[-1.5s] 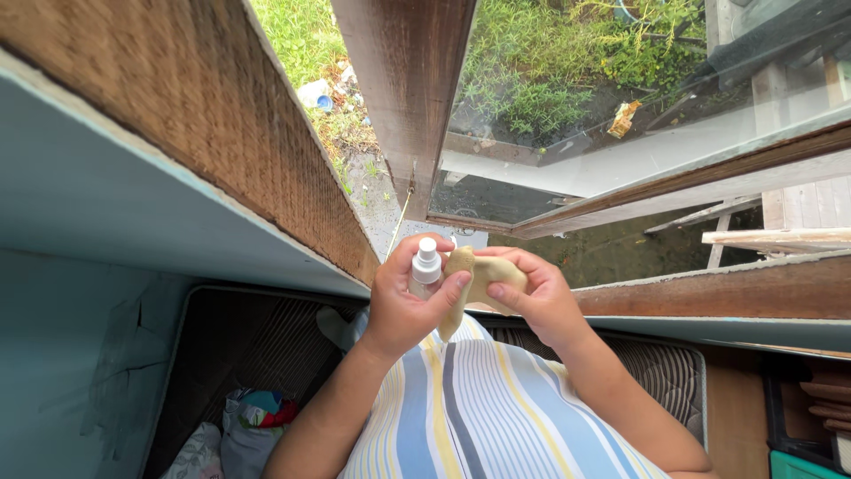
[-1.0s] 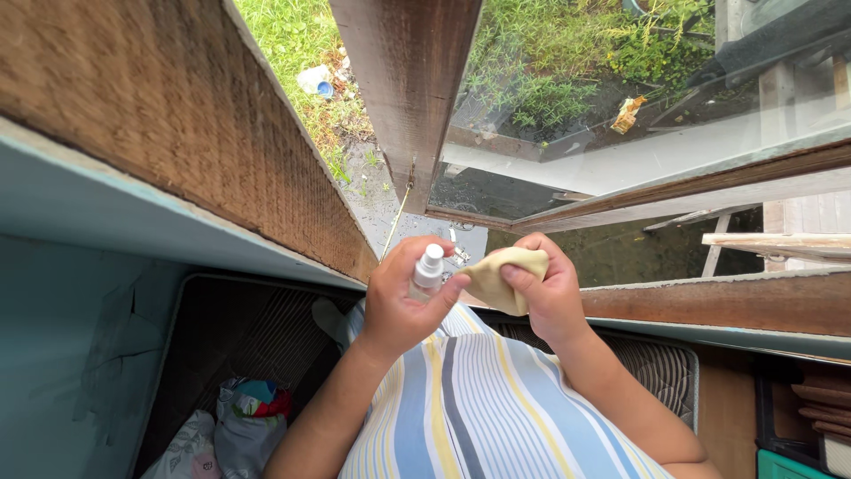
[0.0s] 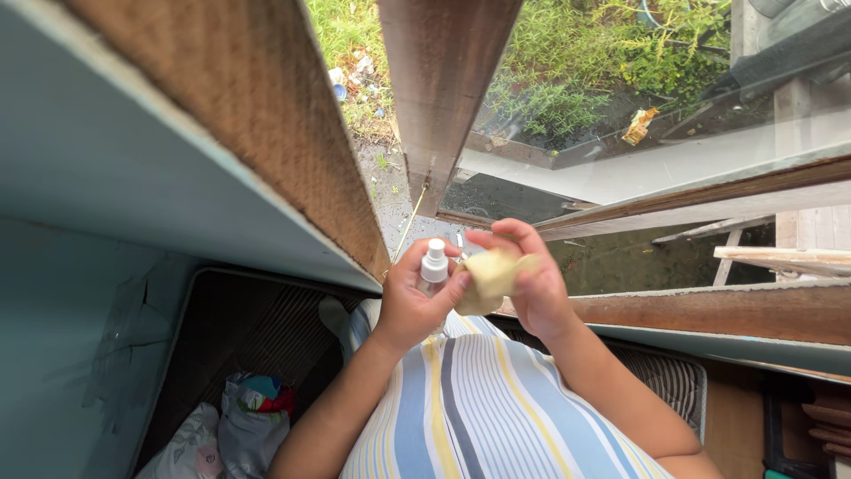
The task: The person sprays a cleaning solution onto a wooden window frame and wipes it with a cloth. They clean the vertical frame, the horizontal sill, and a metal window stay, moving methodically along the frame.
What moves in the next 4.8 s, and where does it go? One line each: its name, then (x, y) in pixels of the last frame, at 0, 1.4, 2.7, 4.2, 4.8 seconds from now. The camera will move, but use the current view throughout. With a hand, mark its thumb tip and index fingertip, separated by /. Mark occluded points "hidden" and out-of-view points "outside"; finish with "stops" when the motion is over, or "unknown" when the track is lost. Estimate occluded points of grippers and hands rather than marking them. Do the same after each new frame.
small white spray bottle: (433, 266) (413, 264) (424, 240) (417, 252) (423, 259)
yellow cloth: (489, 279) (472, 184) (496, 250) (491, 185) (476, 187)
left hand: (469, 278)/(459, 260) (437, 269)/(429, 253) (441, 238)/(424, 210) (434, 256)/(419, 222) (440, 265)/(430, 228)
right hand: (522, 272)/(495, 228) (478, 171)/(464, 156) (501, 232)/(493, 218) (507, 169)/(501, 157) (485, 168)/(476, 154)

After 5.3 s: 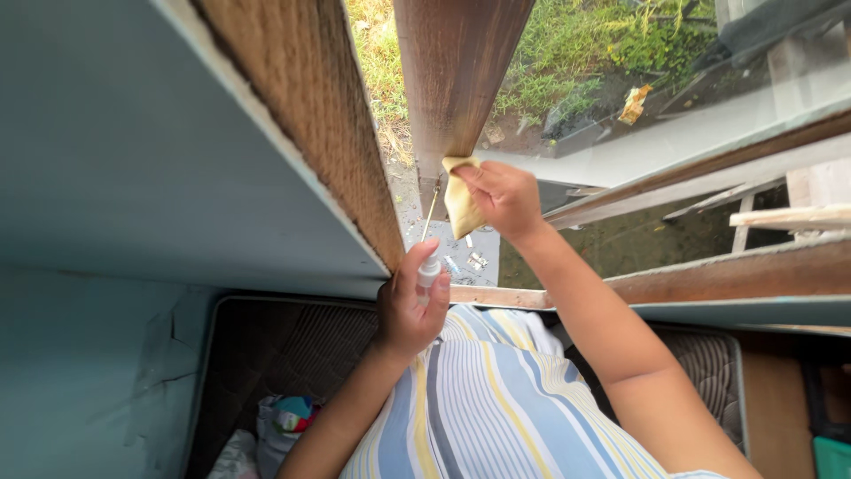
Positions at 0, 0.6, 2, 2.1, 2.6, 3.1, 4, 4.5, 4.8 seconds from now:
yellow cloth: (461, 198) (462, 200) (461, 189) (465, 198) (463, 200) (440, 195) (447, 191) (459, 195) (455, 204)
right hand: (467, 182)/(456, 170) (463, 179)/(450, 167) (460, 176)/(458, 167) (459, 178)/(453, 168) (459, 178)/(442, 167) (437, 172)/(421, 156) (452, 169)/(442, 157) (465, 173)/(455, 159) (453, 185)/(433, 170)

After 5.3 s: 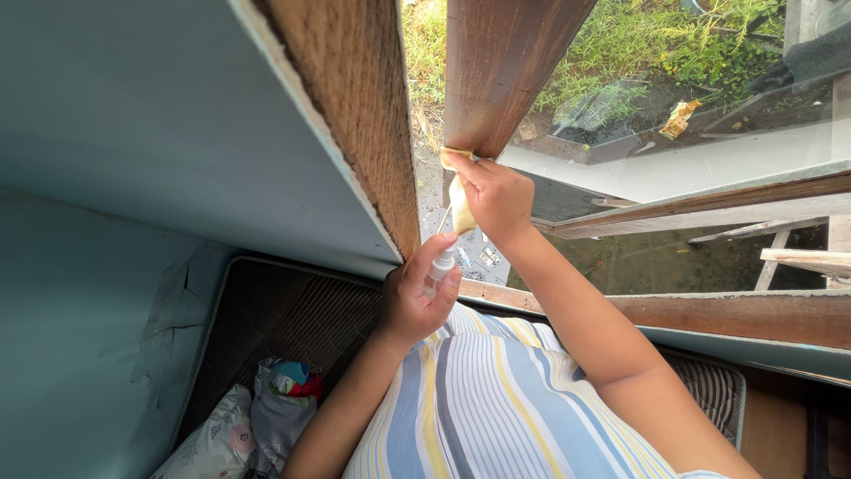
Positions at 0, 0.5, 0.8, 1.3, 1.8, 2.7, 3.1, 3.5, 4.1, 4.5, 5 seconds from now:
small white spray bottle: (440, 266) (445, 262) (434, 259) (412, 246) (417, 245) (426, 259) stops
yellow cloth: (460, 197) (472, 192) (499, 219) (519, 253) (503, 256) (470, 204) (478, 211) (481, 206) (484, 200) (482, 207) (477, 218)
left hand: (458, 270)/(449, 235) (462, 265)/(448, 231) (450, 259)/(434, 225) (426, 243)/(409, 219) (431, 243)/(412, 219) (441, 264)/(427, 231) stops
right hand: (463, 173)/(449, 154) (476, 171)/(464, 155) (506, 196)/(499, 182) (525, 231)/(520, 220) (508, 235)/(502, 224) (472, 187)/(455, 171) (476, 190)/(460, 177) (484, 185)/(468, 172) (485, 183)/(468, 167) (479, 186)/(461, 172) (472, 193)/(450, 175)

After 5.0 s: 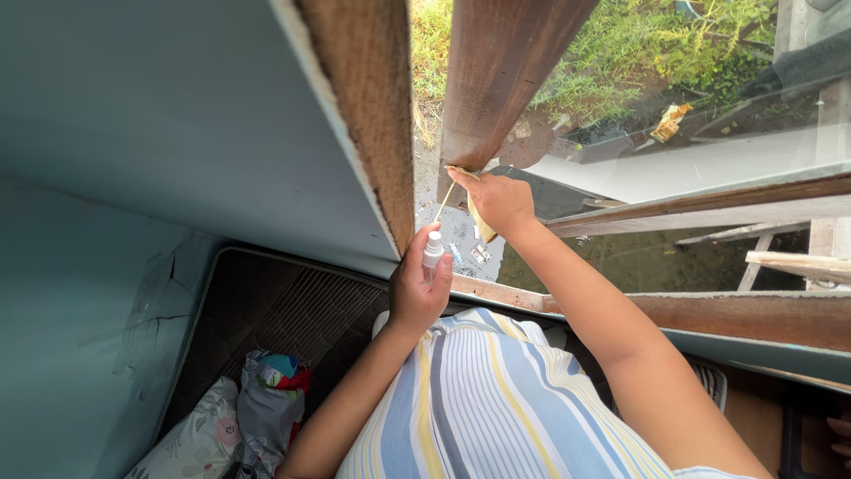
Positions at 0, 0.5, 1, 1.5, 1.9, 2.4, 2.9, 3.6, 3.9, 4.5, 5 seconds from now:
small white spray bottle: (432, 253) (431, 254) (434, 256) (431, 258) (430, 263) (419, 264) (412, 263) (414, 234) (407, 261) (404, 276) (405, 273)
yellow cloth: (479, 213) (455, 212) (464, 223) (452, 246) (466, 225) (471, 239) (479, 243) (482, 250) (473, 244) (451, 253) (445, 257)
left hand: (449, 258)/(433, 226) (447, 260)/(433, 228) (449, 262)/(435, 231) (447, 261)/(432, 232) (443, 266)/(425, 233) (428, 259)/(414, 239) (422, 262)/(409, 241) (424, 233)/(413, 209) (420, 259)/(405, 234) (416, 273)/(402, 249) (418, 275)/(404, 250)
right hand: (473, 188)/(451, 169) (455, 187)/(433, 166) (454, 187)/(442, 175) (450, 224)/(437, 210) (462, 201)/(450, 182) (468, 215)/(457, 200) (480, 219)/(469, 205) (485, 228)/(477, 214) (475, 221)/(466, 207) (445, 232)/(429, 219) (444, 238)/(436, 217)

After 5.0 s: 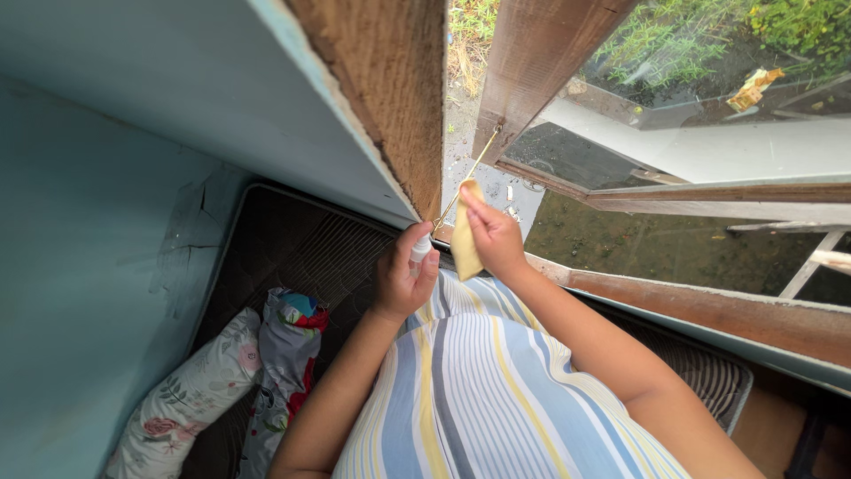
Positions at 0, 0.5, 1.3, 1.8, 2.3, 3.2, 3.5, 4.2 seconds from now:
small white spray bottle: (420, 249) (415, 249) (411, 249) (401, 250) stops
yellow cloth: (465, 236) (451, 266) (447, 241) (452, 234) (453, 267) (456, 269) (489, 209) (501, 157)
left hand: (433, 253)/(422, 225) (432, 251)/(422, 223) (426, 251)/(415, 222) (417, 252)/(406, 221) stops
right hand: (467, 215)/(461, 192) (451, 243)/(435, 220) (449, 252)/(428, 236) (458, 249)/(431, 236) (461, 237)/(452, 219) (454, 232)/(443, 228) (505, 178)/(497, 175) (509, 146)/(499, 120)

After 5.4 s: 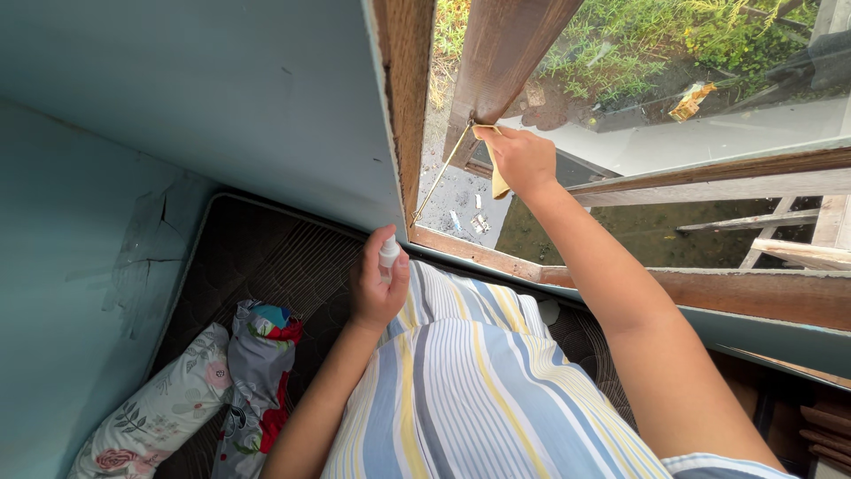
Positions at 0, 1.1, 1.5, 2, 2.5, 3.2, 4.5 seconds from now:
small white spray bottle: (388, 254) (383, 258) (384, 257) (387, 257) (388, 255) (417, 242) (417, 248)
yellow cloth: (496, 166) (483, 169) (469, 184) (475, 173) (459, 196) (448, 207) (448, 167)
left hand: (402, 257)/(390, 230) (399, 260)/(386, 233) (401, 260)/(387, 232) (401, 260)/(389, 232) (403, 258)/(390, 232) (431, 248)/(423, 218) (431, 253)/(426, 224)
right hand: (492, 144)/(479, 132) (490, 137)/(477, 135) (479, 143)/(472, 135) (473, 154)/(470, 145) (447, 173)/(444, 166) (429, 196)/(425, 189) (454, 133)/(441, 135)

